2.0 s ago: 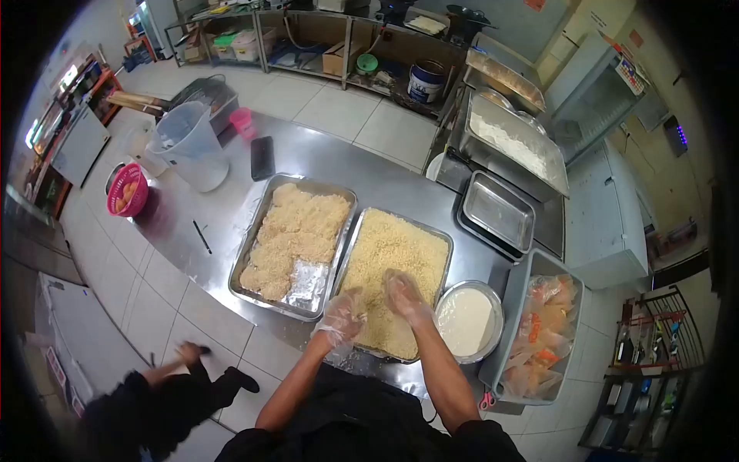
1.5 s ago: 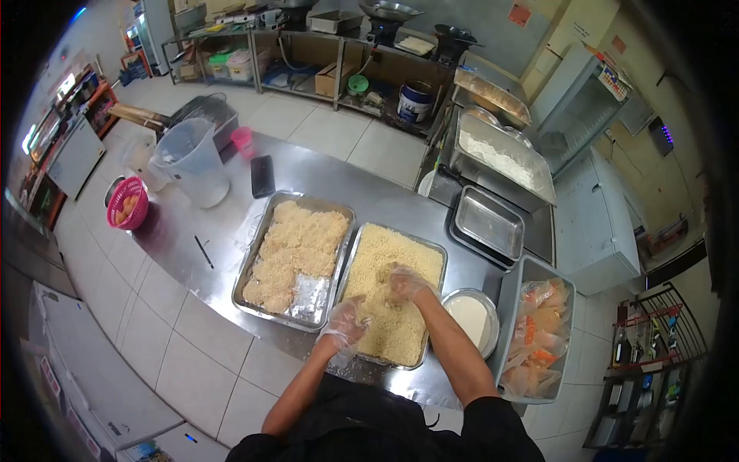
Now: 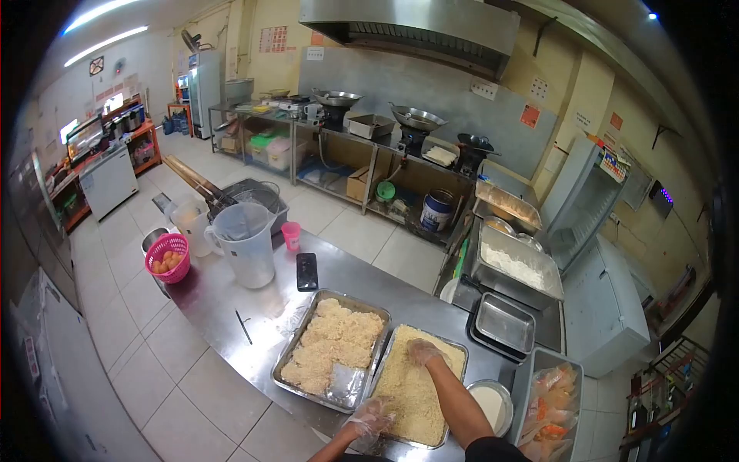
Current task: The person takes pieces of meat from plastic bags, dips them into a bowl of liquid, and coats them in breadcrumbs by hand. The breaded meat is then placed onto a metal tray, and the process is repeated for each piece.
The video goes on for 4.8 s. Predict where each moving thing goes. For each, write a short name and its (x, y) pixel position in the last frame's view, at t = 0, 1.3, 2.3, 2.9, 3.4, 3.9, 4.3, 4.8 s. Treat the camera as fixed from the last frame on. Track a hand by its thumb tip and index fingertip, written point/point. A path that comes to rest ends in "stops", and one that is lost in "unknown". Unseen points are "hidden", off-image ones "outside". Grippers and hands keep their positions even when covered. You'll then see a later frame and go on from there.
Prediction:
piece of chicken meat: hidden hidden hidden (553, 398) (503, 407) (479, 407) (504, 399) (508, 402)
left hand: (392, 418)/(391, 399) (350, 374)/(341, 354) (404, 390)/(391, 370) (517, 408)/(520, 388) (503, 413)/(500, 407) (477, 415)/(476, 405) (459, 410)/(456, 407) (419, 409)/(418, 406)
right hand: (411, 356)/(413, 355) (426, 390)/(427, 381) (510, 414)/(510, 412) (563, 395)/(560, 392) (527, 396)/(524, 400) (490, 398)/(492, 401) (517, 392)/(515, 395) (526, 398)/(525, 401)

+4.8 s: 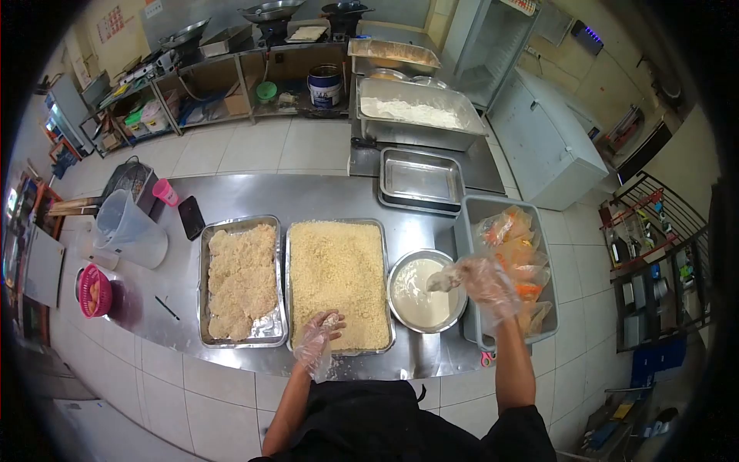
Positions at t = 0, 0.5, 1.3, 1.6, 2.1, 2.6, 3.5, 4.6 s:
piece of chicken meat: (441, 281) (438, 287) (464, 275) (419, 301) (414, 297) (330, 288) hidden hidden
left hand: (334, 319)/(337, 314) (306, 319)/(310, 312) (317, 320)/(323, 311) (316, 324)/(321, 315) (311, 322)/(315, 314) (315, 333)/(308, 319) (325, 312)/(313, 285) (316, 340)/(306, 321)
right hand: (461, 272)/(462, 274) (436, 278)/(443, 281) (498, 272)/(501, 265) (445, 291)/(447, 289) (435, 286)/(437, 284) (359, 333)/(358, 317) (358, 299)/(363, 274) (330, 270)/(332, 266)

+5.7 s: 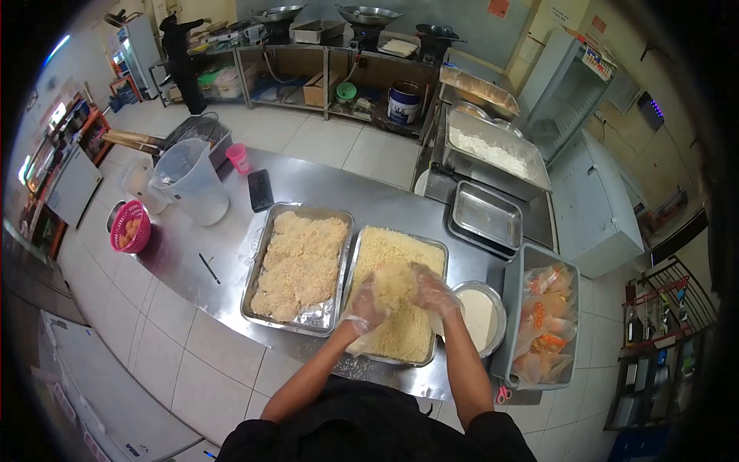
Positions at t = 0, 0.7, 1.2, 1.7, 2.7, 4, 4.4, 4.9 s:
piece of chicken meat: (394, 289) (386, 282) (379, 276) (315, 318) stops
piece of chicken meat: hidden hidden hidden hidden hidden (553, 370) (533, 368) (458, 361)
left hand: (388, 307)/(382, 279) (357, 344)/(346, 316) (333, 349)/(327, 330) (289, 333)/(277, 316) (319, 310)/(314, 292) (520, 360)/(528, 344) (533, 366)/(533, 353) (457, 365)/(453, 353)
right hand: (408, 284)/(410, 269) (385, 268)/(386, 262) (367, 292)/(370, 275) (371, 321)/(364, 312) (572, 329)/(571, 324) (566, 370)/(566, 365) (553, 373)/(560, 341) (479, 361)/(479, 355)

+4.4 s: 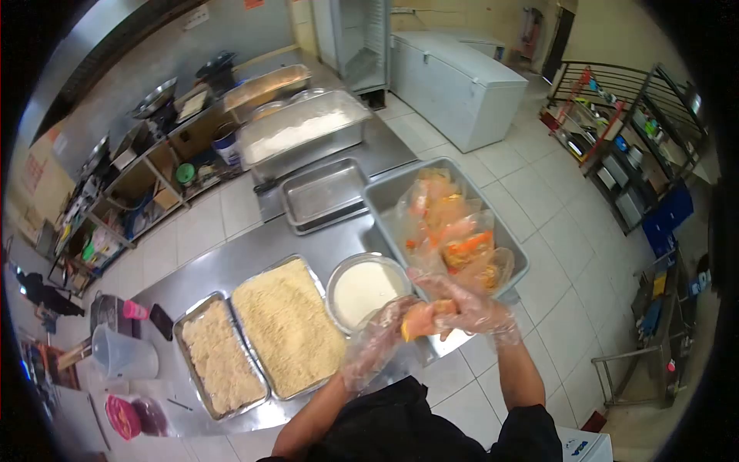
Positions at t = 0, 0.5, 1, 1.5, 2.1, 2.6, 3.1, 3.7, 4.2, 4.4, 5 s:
piece of chicken meat: (426, 318) (355, 356) (350, 335) (359, 293) (333, 295) (319, 306) (317, 322) (258, 358) stops
left hand: (409, 325)/(412, 304) (357, 359)/(349, 350) (350, 349)/(344, 333) (318, 354)/(316, 342) (285, 372)/(287, 361) (289, 374)/(290, 364) (287, 379)/(288, 370) (280, 381)/(267, 366) (278, 348)/(272, 338) (272, 357)/(265, 344) (277, 375)/(256, 360)
right hand: (436, 320)/(422, 277) (363, 349)/(363, 341) (364, 319)/(364, 313) (365, 287)/(373, 281) (358, 275)/(364, 268) (358, 279)/(363, 269) (342, 301)/(348, 290) (318, 364)/(314, 353) (300, 329)/(283, 310) (288, 342)/(274, 318) (284, 348)/(281, 337)

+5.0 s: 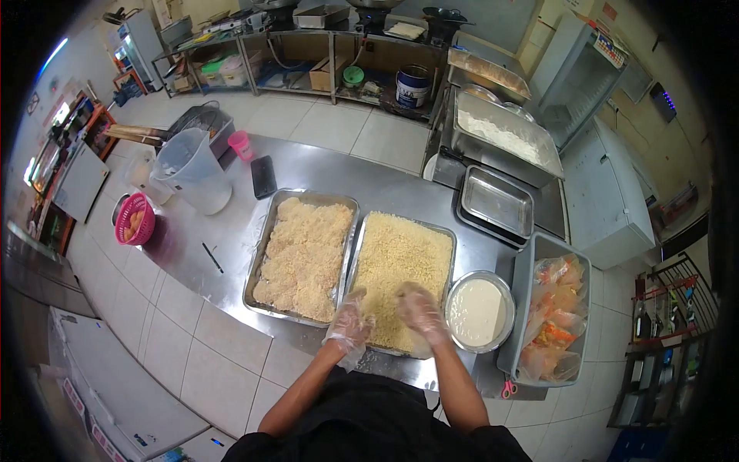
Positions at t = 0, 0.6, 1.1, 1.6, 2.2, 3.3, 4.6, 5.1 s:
piece of chicken meat: hidden hidden hidden hidden hidden hidden (584, 367) (496, 309)
left hand: (371, 320)/(363, 293) (365, 329)/(358, 306) (377, 327)/(373, 309) (396, 301)/(386, 271) (369, 331)/(357, 305) (290, 310)/(277, 290) (374, 282)/(366, 263) (484, 329)/(482, 315)
right hand: (398, 303)/(402, 292) (386, 292)/(383, 277) (403, 314)/(411, 283) (407, 297)/(409, 270) (386, 263)/(387, 263) (376, 319)/(371, 305) (581, 367)/(585, 352) (514, 316)/(502, 302)

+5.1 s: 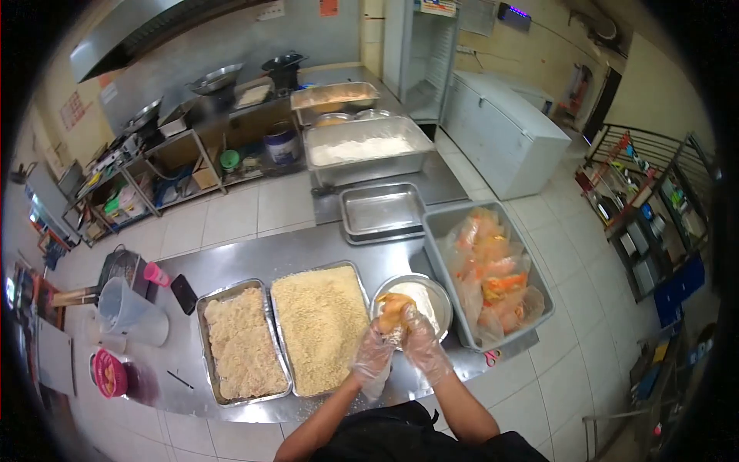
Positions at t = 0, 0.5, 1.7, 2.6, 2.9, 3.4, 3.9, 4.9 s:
piece of chicken meat: (393, 311) (383, 324) (409, 292) (398, 313) (357, 306) (316, 339) hidden hidden
left hand: (396, 331)/(390, 320) (374, 345)/(373, 340) (321, 369)/(321, 360) (322, 374)/(322, 366) (319, 376)/(316, 367) (306, 360)/(292, 340) (308, 358)/(300, 347) (303, 378)/(283, 358)
right hand: (411, 308)/(397, 301) (403, 304)/(401, 306) (421, 280)/(428, 278) (417, 299)/(420, 291) (372, 298)/(373, 291) (351, 345)/(341, 326) (336, 342)/(324, 311) (319, 322)/(319, 319)

